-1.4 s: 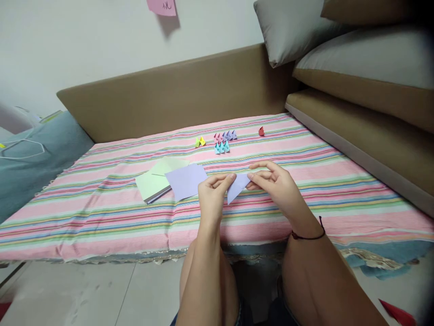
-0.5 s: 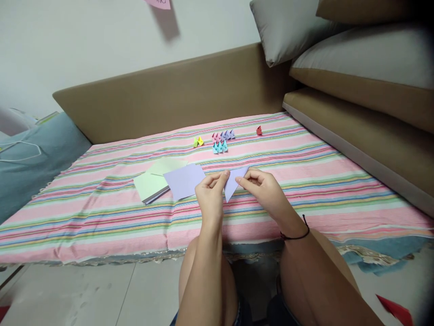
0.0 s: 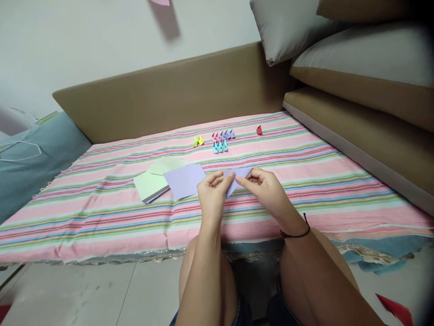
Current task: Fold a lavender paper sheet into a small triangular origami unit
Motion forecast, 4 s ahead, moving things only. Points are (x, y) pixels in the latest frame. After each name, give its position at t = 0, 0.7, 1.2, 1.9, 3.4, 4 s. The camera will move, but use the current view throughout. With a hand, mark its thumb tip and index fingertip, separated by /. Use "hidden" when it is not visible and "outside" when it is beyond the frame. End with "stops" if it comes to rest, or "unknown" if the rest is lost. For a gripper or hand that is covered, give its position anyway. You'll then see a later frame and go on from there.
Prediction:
right hand: (236, 179)/(242, 185) (243, 173)/(251, 186) (250, 166)/(256, 185) (236, 182)/(238, 182) (248, 169)/(252, 181) (236, 178)/(244, 188)

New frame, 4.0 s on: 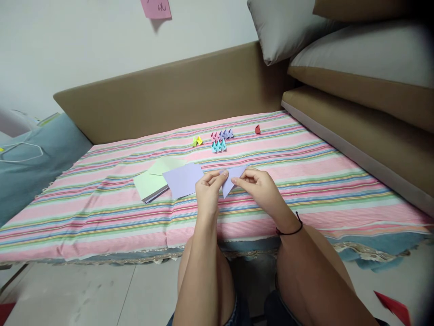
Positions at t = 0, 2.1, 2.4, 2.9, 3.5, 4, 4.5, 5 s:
folded lavender paper: (232, 178) (229, 175) (228, 175) (229, 175) (227, 171) (237, 171) (237, 174) (233, 176)
left hand: (229, 172)/(225, 172) (231, 174)/(228, 173) (230, 173)/(227, 172) (230, 173)/(227, 172) (224, 171)/(225, 172) (234, 174)/(226, 162) (233, 170)/(239, 164) (228, 172)/(230, 172)

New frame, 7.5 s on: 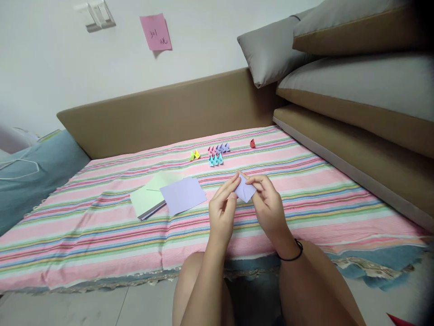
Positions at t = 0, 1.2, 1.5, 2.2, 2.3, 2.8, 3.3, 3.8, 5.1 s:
folded lavender paper: (244, 189) (225, 186) (225, 187) (224, 187) (225, 187) (230, 191) (233, 193) (237, 202) (237, 204)
left hand: (237, 192)/(243, 178) (231, 188)/(224, 184) (232, 189)/(226, 184) (230, 187)/(224, 184) (230, 188)/(225, 184) (232, 189)/(232, 188) (230, 188)/(234, 191) (240, 200)/(239, 198) (238, 195)/(236, 197)
right hand: (250, 190)/(247, 185) (233, 193)/(234, 192) (232, 196)/(234, 194) (236, 192)/(234, 193) (237, 191)/(236, 194) (238, 192)/(240, 196) (240, 191)/(241, 192) (243, 200)/(244, 200) (243, 195)/(241, 199)

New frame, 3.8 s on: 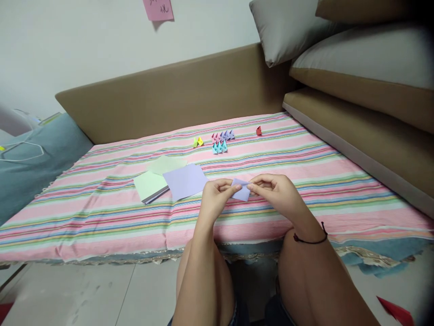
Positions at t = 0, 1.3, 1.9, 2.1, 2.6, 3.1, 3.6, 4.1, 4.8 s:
folded lavender paper: (241, 189) (241, 191) (245, 188) (247, 188) (246, 182) (232, 175) (235, 180) (235, 182) (234, 186)
left hand: (244, 187)/(243, 185) (242, 182)/(240, 184) (245, 188)/(241, 185) (247, 196)/(245, 183) (241, 187)/(240, 172) (238, 179)/(232, 178) (231, 175)/(231, 178) (242, 184)/(242, 173) (227, 171)/(240, 174)
right hand: (247, 187)/(247, 187) (248, 181)/(245, 186) (252, 179)/(250, 183) (254, 178)/(251, 181) (253, 175)/(252, 177) (238, 179)/(241, 178) (238, 185)/(241, 184) (237, 185)/(239, 189) (234, 189)/(237, 192)

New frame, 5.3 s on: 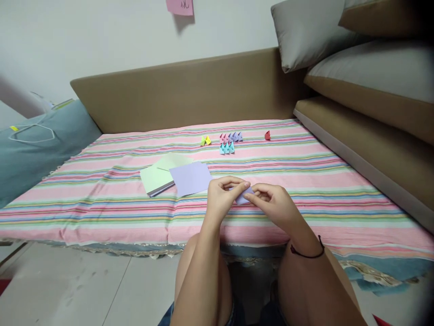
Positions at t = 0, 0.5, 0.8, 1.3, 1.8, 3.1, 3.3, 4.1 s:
folded lavender paper: (243, 195) (242, 194) (245, 194) (253, 190) (254, 185) (251, 180) (249, 184) (258, 186)
left hand: (250, 184)/(248, 185) (244, 184)/(246, 185) (248, 185)/(245, 187) (254, 189)/(248, 185) (252, 186)/(247, 183) (250, 183)/(246, 176) (250, 185)/(250, 180) (255, 188)/(251, 182)
right hand: (245, 195)/(244, 198) (242, 194)/(244, 200) (247, 195)/(247, 200) (258, 180)/(255, 184) (262, 180)/(257, 185) (255, 184)/(257, 181) (254, 187)/(254, 182) (256, 187)/(255, 184)

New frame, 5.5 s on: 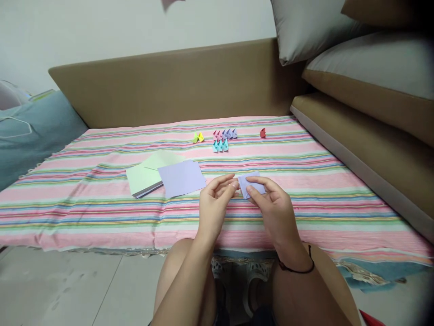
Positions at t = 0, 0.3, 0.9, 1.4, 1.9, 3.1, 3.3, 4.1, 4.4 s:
folded lavender paper: (250, 186) (253, 183) (242, 195) (244, 199) (245, 202) (242, 196) stops
left hand: (239, 183)/(236, 177) (250, 191)/(245, 184) (241, 185)/(241, 180) (243, 187)/(243, 184) (248, 190)/(244, 187) (239, 185)/(236, 181) stops
right hand: (248, 186)/(247, 179) (253, 184)/(254, 174) (249, 192)/(247, 192) (248, 193)/(250, 193) (247, 193)/(251, 196) (242, 191)/(243, 198) (243, 192)/(246, 196) (241, 195)/(242, 199) (239, 198)/(240, 197)

